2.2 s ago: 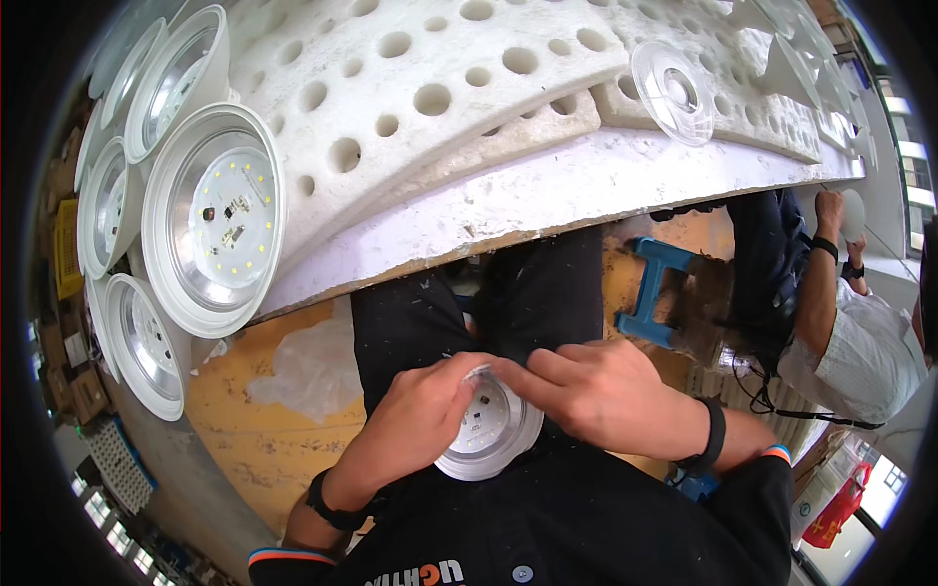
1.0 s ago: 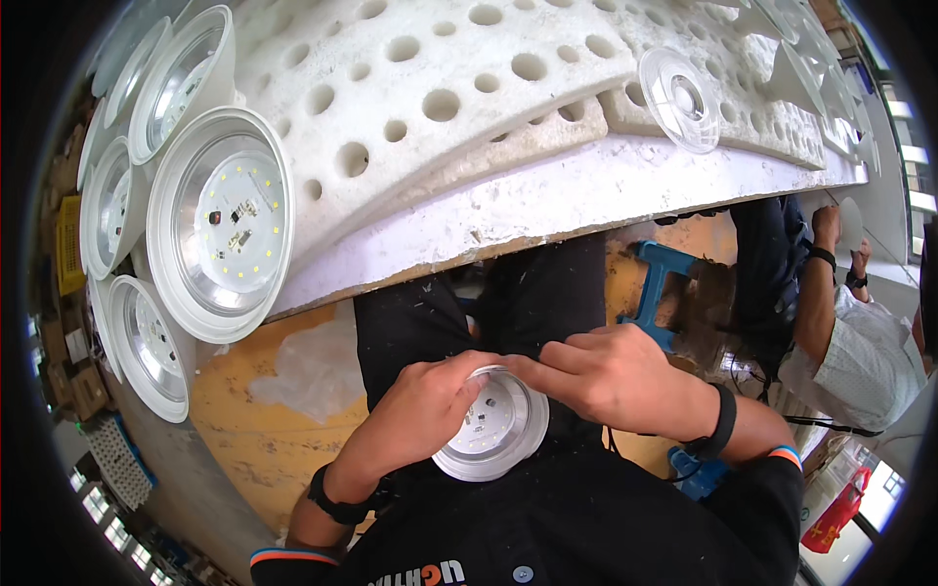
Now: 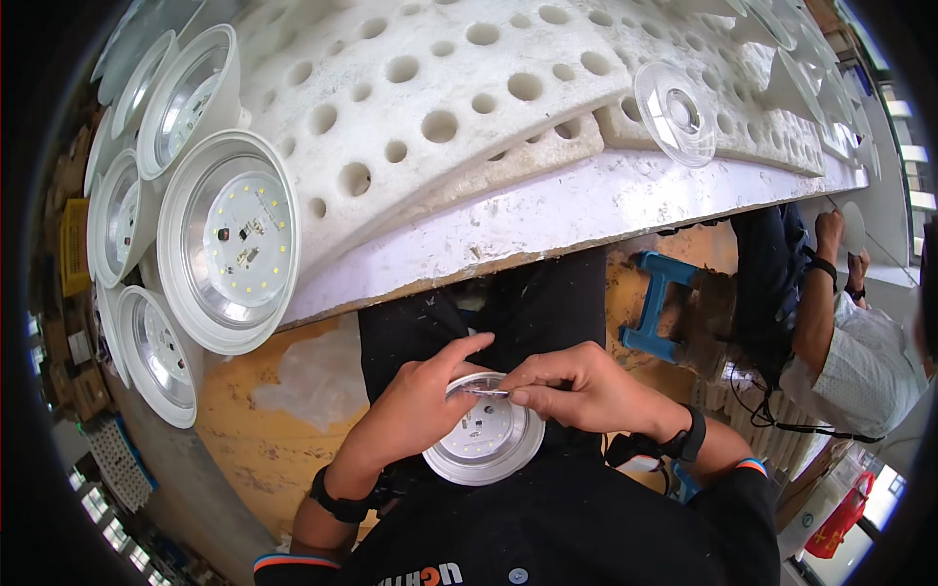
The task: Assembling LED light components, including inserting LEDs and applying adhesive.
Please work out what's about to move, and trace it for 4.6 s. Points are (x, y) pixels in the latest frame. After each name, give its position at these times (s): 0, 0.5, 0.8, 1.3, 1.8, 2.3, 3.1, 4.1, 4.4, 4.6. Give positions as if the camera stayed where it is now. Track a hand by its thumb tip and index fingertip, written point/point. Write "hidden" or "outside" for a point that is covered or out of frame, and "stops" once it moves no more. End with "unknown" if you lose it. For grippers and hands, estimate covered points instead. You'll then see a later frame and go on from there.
white LED lamp housing: (484, 428) (486, 421) (489, 416) (487, 420) (498, 435) (498, 436) (469, 430) (474, 434) (471, 441) (473, 446)
small thin metal tool: (494, 393) (509, 366) (513, 358) (518, 369) hidden hidden (511, 377) (559, 410) (571, 417) (538, 393)
left hand: (477, 394)/(486, 338) (491, 379)/(493, 367) (484, 355)/(489, 363) (485, 376)/(495, 361) (493, 394)/(505, 380) (490, 397)/(501, 379) (461, 386)/(462, 379) (472, 393)/(477, 381) (459, 399)/(468, 387) (454, 404)/(464, 390)
right hand: (517, 399)/(497, 387) (525, 375)/(497, 381) (531, 369)/(499, 364) (558, 383)/(529, 360) (548, 422)/(515, 392) (560, 404)/(526, 378) (557, 395)/(526, 367) (566, 427)/(546, 391) (612, 437)/(585, 414) (564, 416)/(551, 387)

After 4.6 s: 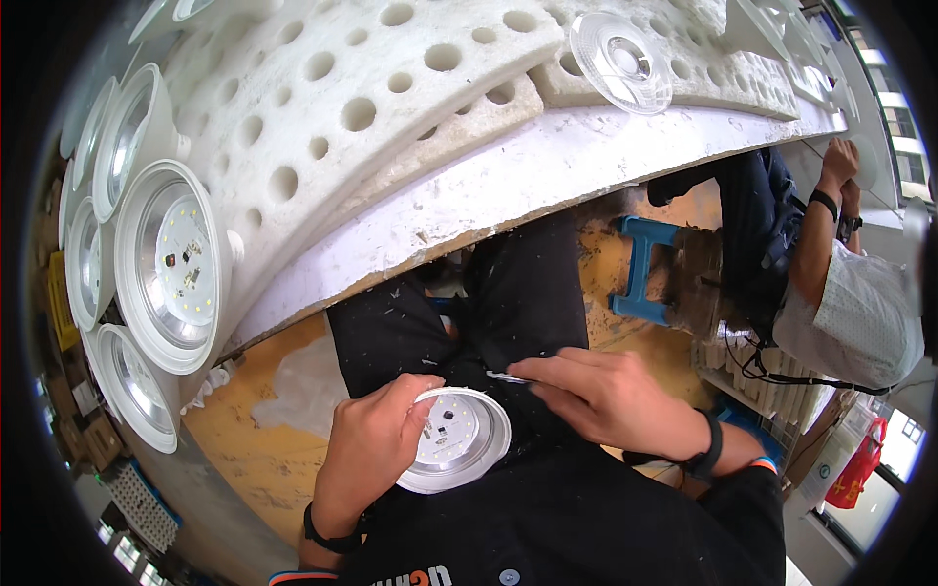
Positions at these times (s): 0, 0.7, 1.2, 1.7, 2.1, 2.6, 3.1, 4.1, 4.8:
white LED lamp housing: (451, 439) (443, 424) (446, 427) (453, 424) (454, 427) (453, 428) (454, 426) (449, 401) (457, 409)
small thin metal tool: (510, 378) hidden hidden hidden hidden hidden (481, 372) (514, 276) (482, 350)
left hand: (426, 399)/(435, 383) (420, 383)/(433, 363) (430, 384)/(440, 358) (442, 380)/(449, 368) (444, 384)/(449, 370) (443, 388)/(451, 370) (445, 384)/(451, 362) (427, 336)/(437, 339) (439, 367)/(451, 351)
right hand: (541, 399)/(522, 370) (509, 394)/(479, 363) (522, 395)/(482, 365) (520, 391)/(484, 360) (531, 389)/(488, 362) (503, 395)/(463, 366) (526, 387)/(500, 368) (526, 293)/(501, 279) (528, 371)/(494, 341)

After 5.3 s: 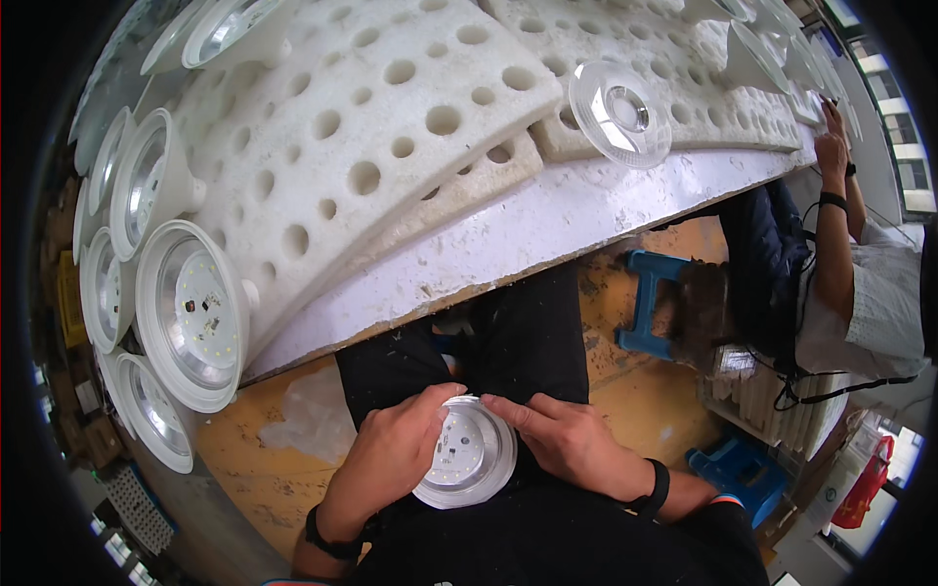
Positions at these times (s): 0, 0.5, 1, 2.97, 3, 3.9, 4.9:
white LED lamp housing: (462, 451) (465, 455) (465, 457) (472, 453) (473, 450) (469, 407) (444, 439)
small thin metal tool: (478, 398) (466, 400) hidden hidden hidden (467, 370) (466, 398)
left hand: (444, 409)/(456, 389) (449, 419)/(461, 396) (450, 416)/(463, 397) (463, 416)/(472, 362) (464, 417)/(473, 361) (443, 367)/(438, 368) (429, 400)/(442, 377)
right hand: (524, 432)/(488, 397) (517, 428)/(478, 392) (510, 427)/(475, 400) (531, 418)/(489, 392) (527, 417)/(486, 391) (470, 388)/(463, 371) (482, 397)/(469, 373)

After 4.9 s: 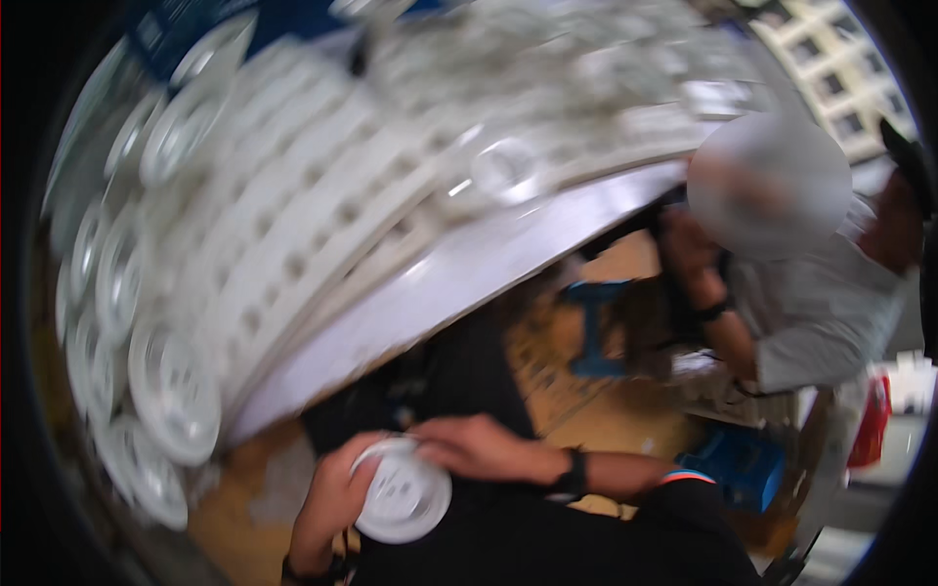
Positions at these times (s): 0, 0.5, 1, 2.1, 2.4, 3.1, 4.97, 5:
white LED lamp housing: (400, 492) (403, 512) (406, 505) (413, 505) (418, 505) (414, 503) (416, 496) (416, 496)
left hand: (380, 461)/(387, 440) (384, 487)/(391, 465) (377, 480)/(384, 460) (399, 474)/(396, 457) (402, 472)/(402, 459) (402, 468)/(399, 440) (394, 460)/(406, 443) (397, 461)/(408, 443)
right hand: (425, 452)/(410, 433) (456, 473)/(414, 459) (465, 475)/(420, 458) (458, 472)/(411, 452) (449, 469)/(411, 453) (435, 468)/(419, 459) (450, 468)/(408, 444) (447, 469)/(403, 447)

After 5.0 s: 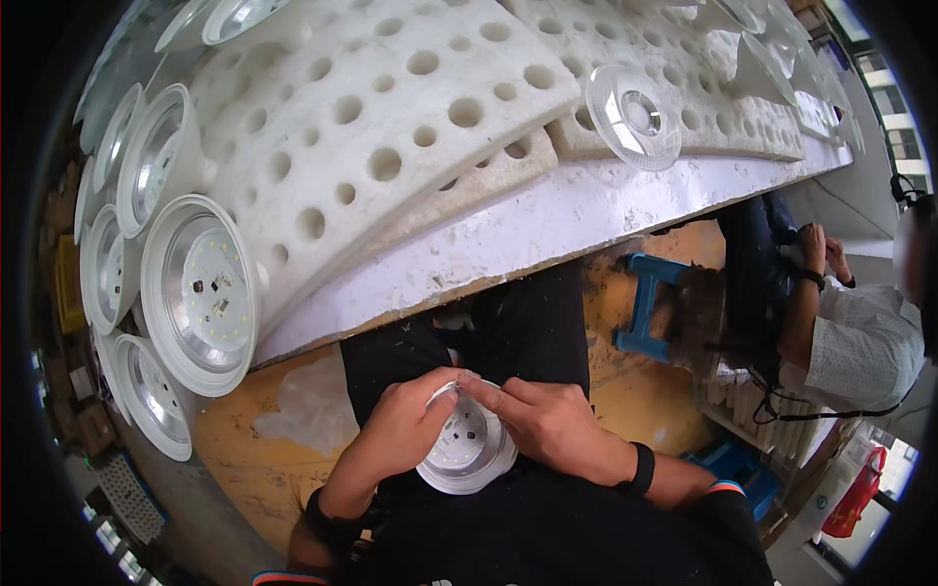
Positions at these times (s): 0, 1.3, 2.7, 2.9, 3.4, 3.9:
small thin metal tool: hidden (480, 387) hidden hidden (482, 386) (470, 371)
left hand: (453, 395)/(469, 376) (441, 398)/(448, 384) (449, 408)/(460, 386) (455, 401)/(461, 351) (460, 420)/(456, 352) (449, 407)/(456, 371)
right hand: (506, 414)/(468, 381) (524, 410)/(489, 385) (521, 413)/(476, 384) (495, 407)/(458, 383) (475, 406)/(466, 382) (481, 385)/(470, 377)

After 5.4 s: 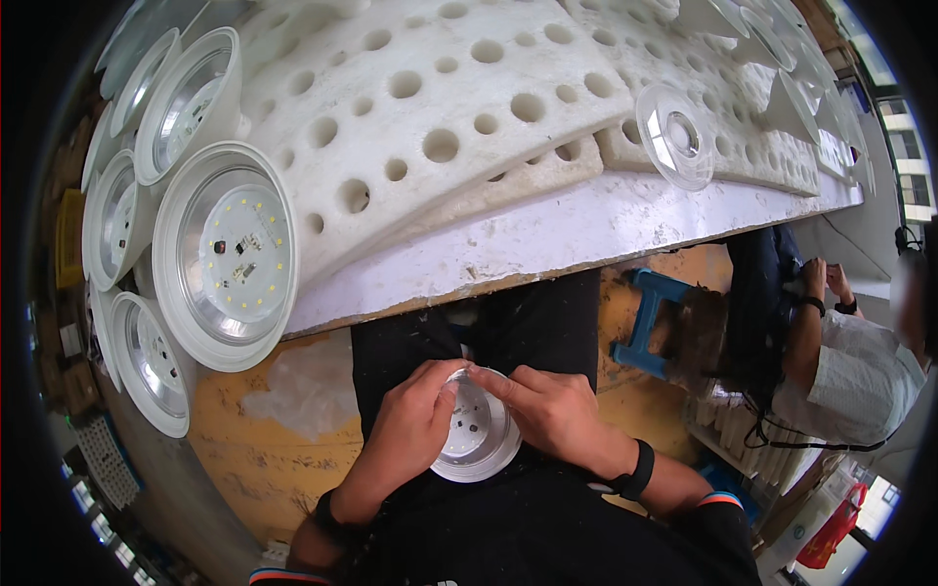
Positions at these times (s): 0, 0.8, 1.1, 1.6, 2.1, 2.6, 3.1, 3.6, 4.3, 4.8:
small thin metal tool: hidden (494, 368) hidden hidden hidden hidden hidden hidden (503, 385) (498, 393)
left hand: (450, 384)/(463, 362) (460, 378)/(473, 362) (466, 389)/(481, 367) (460, 399)/(482, 375) (458, 402)/(476, 382) (457, 398)/(472, 379) (457, 394)/(473, 375) (467, 401)/(468, 325) (455, 385)/(470, 372) (436, 396)/(449, 375)
right hand: (513, 401)/(475, 369) (528, 397)/(502, 366) (512, 403)/(477, 382) (544, 410)/(515, 382) (522, 420)/(491, 391) (528, 419)/(504, 387) (507, 411)/(475, 387) (504, 405)/(481, 377) (502, 399)/(490, 375) (535, 416)/(507, 388)

